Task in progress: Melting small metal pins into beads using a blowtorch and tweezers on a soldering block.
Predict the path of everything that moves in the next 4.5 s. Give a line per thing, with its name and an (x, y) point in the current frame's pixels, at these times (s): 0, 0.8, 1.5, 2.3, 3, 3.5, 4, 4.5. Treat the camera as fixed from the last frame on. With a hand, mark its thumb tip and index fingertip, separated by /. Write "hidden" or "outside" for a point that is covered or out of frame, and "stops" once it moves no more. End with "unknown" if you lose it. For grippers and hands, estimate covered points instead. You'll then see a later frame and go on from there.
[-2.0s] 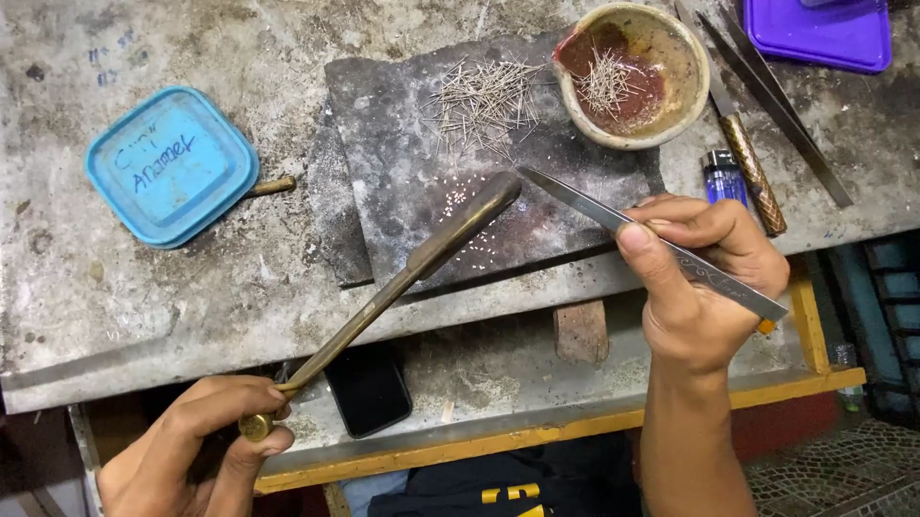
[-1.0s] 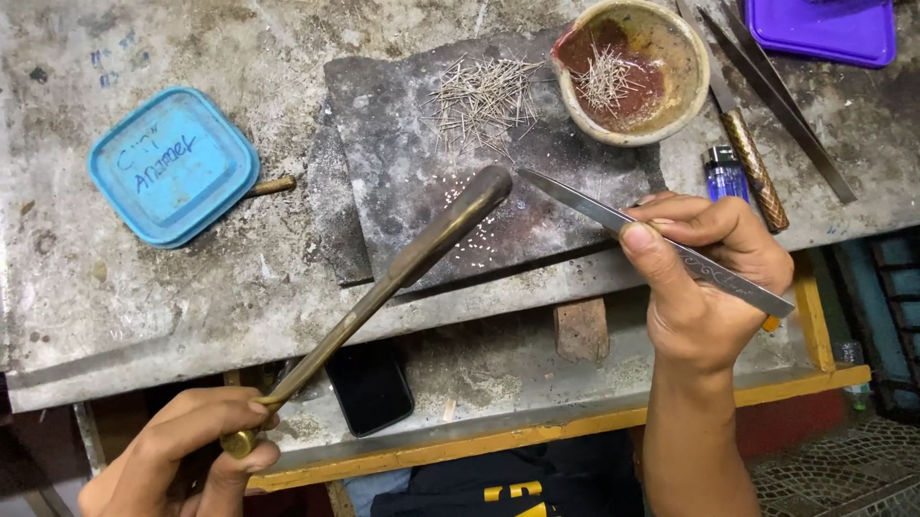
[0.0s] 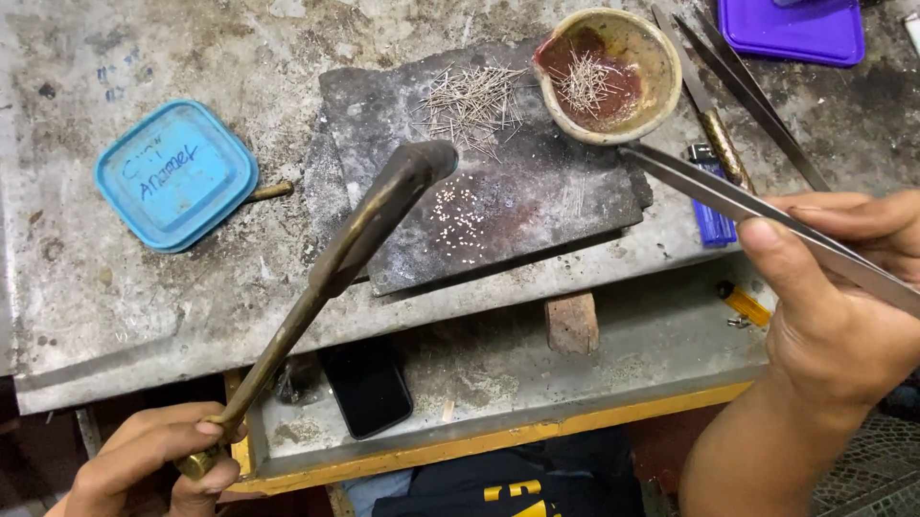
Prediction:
brass blowtorch: (316, 294) (312, 295) (346, 313) (366, 307) (374, 293) (376, 290) (332, 288) (325, 297)
long steel tweezers: (776, 225) (784, 152) (762, 204) (639, 214) (635, 213) (635, 213) (737, 181) (769, 172)
left hand: (218, 454)/(219, 429) (215, 460)/(216, 429) (245, 440)/(236, 425) (269, 410)/(263, 396) (276, 404)/(268, 385) (276, 401)/(270, 383) (225, 424)/(224, 402) (230, 446)/(215, 425)
right hand: (747, 208)/(816, 222) (684, 143)/(737, 158) (724, 190)/(753, 206) (617, 205)/(648, 211) (610, 199)/(640, 208) (609, 199)/(640, 207) (727, 167)/(757, 181) (754, 163)/(807, 173)

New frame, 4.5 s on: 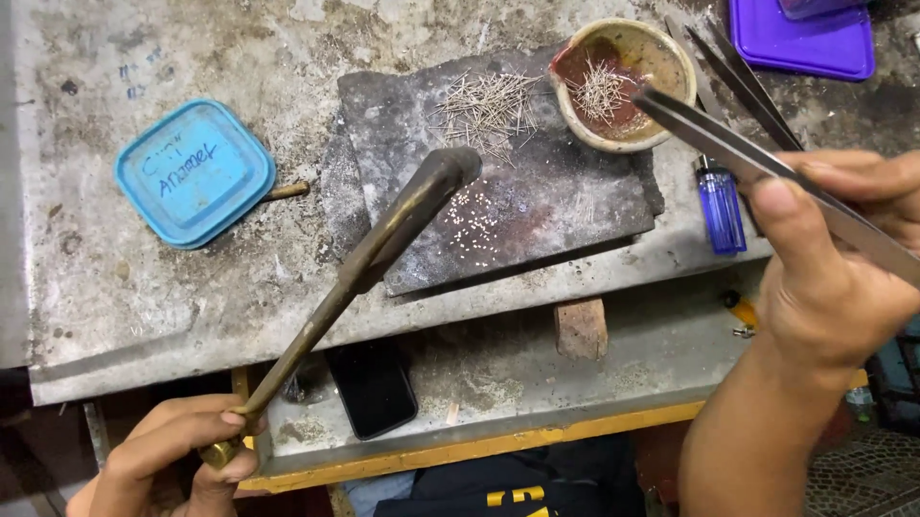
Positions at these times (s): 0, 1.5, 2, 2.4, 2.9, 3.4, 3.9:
long steel tweezers: (783, 182) (751, 200) (741, 199) (728, 255) (716, 248) (721, 252) (727, 245)
right hand: (768, 173)/(821, 184) (721, 183)/(739, 199) (699, 184)/(723, 201) (674, 234)/(722, 245) (657, 237)/(699, 229) (667, 241)/(708, 241) (690, 240)/(745, 236)

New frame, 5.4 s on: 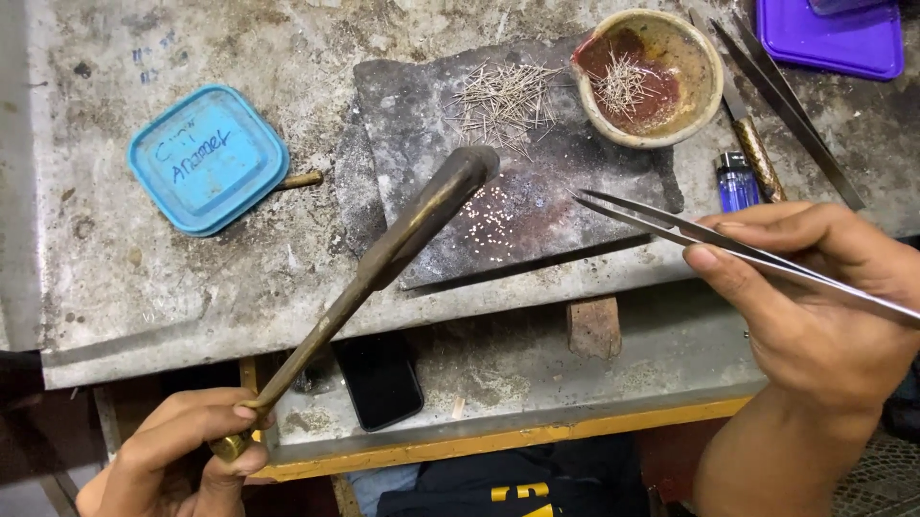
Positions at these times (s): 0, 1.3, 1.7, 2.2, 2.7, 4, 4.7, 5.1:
brass blowtorch: (355, 293) (408, 303) (414, 294) (415, 290) (416, 295) (411, 294) (403, 305) (401, 306)
long steel tweezers: (753, 257) (723, 243) (681, 234) (678, 237) (677, 236) (674, 236) stops
left hand: (244, 436)/(239, 415) (290, 425)/(286, 404) (301, 417)/(296, 395) (306, 407)/(300, 387) (304, 404)/(297, 388) (304, 402)/(300, 384) (307, 434)/(300, 388) (307, 428)/(297, 388)
right hand: (690, 245)/(739, 243) (711, 228)/(734, 239) (663, 217)/(688, 230) (656, 222)/(680, 229) (655, 223)/(680, 231) (654, 224)/(681, 229) (651, 224)/(674, 228) (650, 222)/(674, 226)

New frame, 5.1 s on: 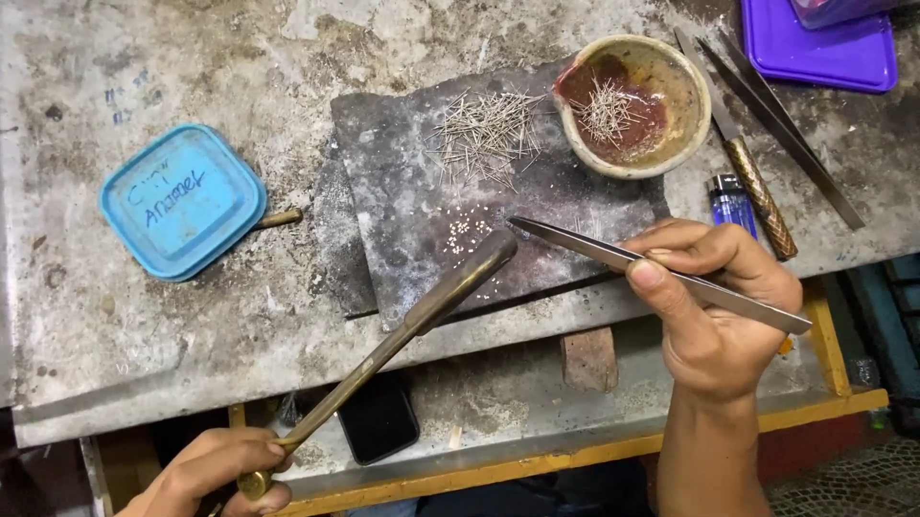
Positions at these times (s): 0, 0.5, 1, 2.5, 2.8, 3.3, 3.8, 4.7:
brass blowtorch: (385, 350) (387, 350) (385, 351) (341, 344) (337, 335) (325, 339) (335, 334) (334, 348)
long steel tweezers: (658, 273) (659, 273) (660, 274) (780, 190) (824, 173) (756, 292) (712, 354) (742, 326)
left hand: (287, 491)/(275, 448) (287, 485)/(280, 444) (281, 469)/(278, 451) (233, 494)/(227, 475) (234, 493)/(217, 477) (222, 485)/(220, 476) (224, 480)/(228, 454) (226, 490)/(221, 460)
right hand: (638, 262)/(663, 265) (637, 263)/(666, 266) (640, 259)/(668, 266) (773, 167)/(805, 185) (829, 182)/(813, 168) (702, 272)/(763, 278) (656, 311)/(705, 347) (680, 307)/(737, 311)

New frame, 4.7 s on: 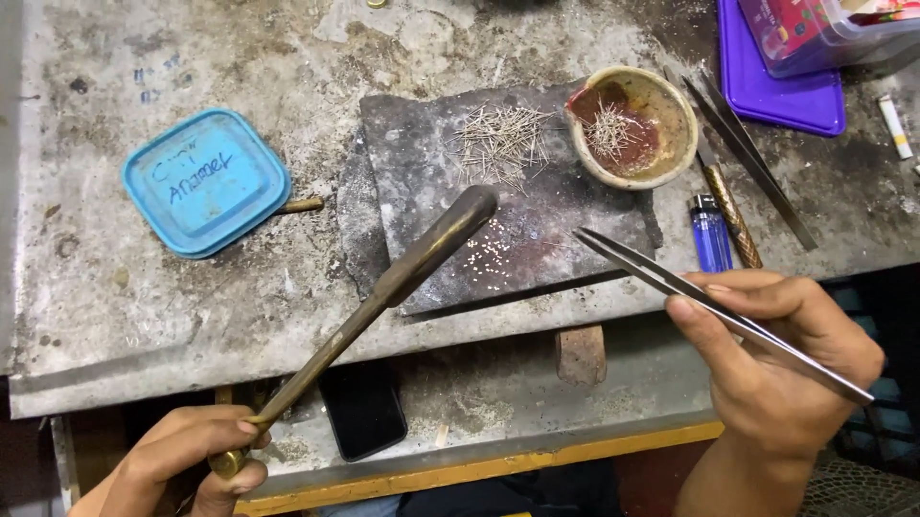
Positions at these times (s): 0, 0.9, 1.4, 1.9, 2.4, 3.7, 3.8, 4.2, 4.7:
brass blowtorch: (356, 323) (433, 329) (406, 330) (397, 337) (393, 317) (398, 317) (398, 317) (399, 318) (366, 323)
long steel tweezers: (723, 314) (734, 323) (726, 295) (669, 268) (653, 262) (651, 261) (650, 262) (653, 262) (780, 193)
left hand: (252, 450)/(247, 422) (316, 443)/(314, 429) (283, 454)/(282, 432) (280, 464)/(279, 436) (283, 433)/(278, 415) (291, 424)/(286, 406) (291, 428)/(285, 407) (290, 430)/(285, 413) (258, 457)/(248, 438)
right hand: (670, 298)/(718, 302) (731, 316)/(756, 320) (718, 287)/(740, 298) (652, 257)/(678, 264) (633, 246)/(660, 262) (631, 246)/(658, 261) (630, 247)/(657, 260) (633, 248)/(660, 263) (778, 172)/(804, 200)

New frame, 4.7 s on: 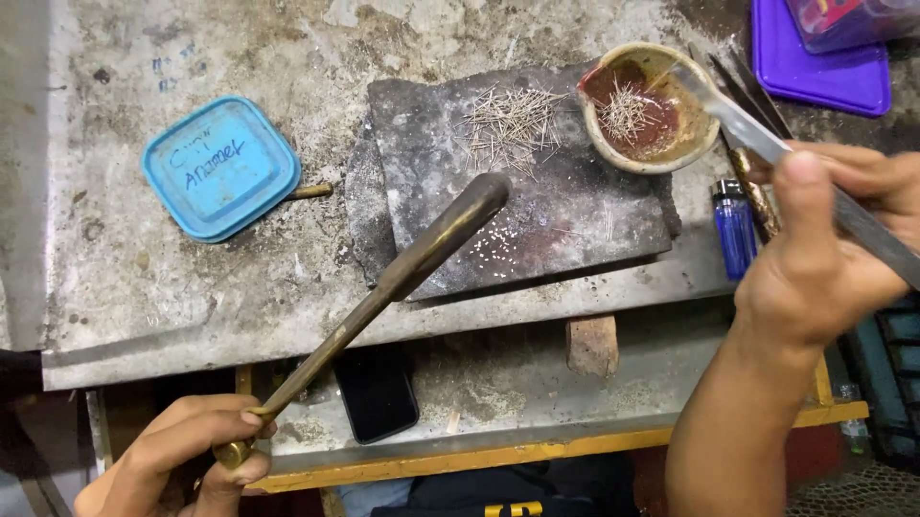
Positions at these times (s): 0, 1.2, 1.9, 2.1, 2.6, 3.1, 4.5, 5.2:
brass blowtorch: (367, 309) (368, 313) (417, 317) (416, 317) (396, 335) (397, 331) (403, 327) (406, 325)
long steel tweezers: (805, 178) (739, 242) (718, 289) (713, 288) (688, 263) (682, 263) stops
left hand: (258, 436)/(250, 417) (266, 446)/(255, 423) (306, 429)/(302, 414) (306, 438)/(300, 416) (279, 447)/(280, 431) (282, 441)/(282, 424) (288, 438)/(284, 418) (295, 437)/(288, 415)
right hand: (803, 155)/(833, 186) (687, 261)/(731, 238) (712, 285)/(740, 292) (708, 285)/(735, 287) (672, 250)/(692, 259) (665, 252)/(691, 260) stops

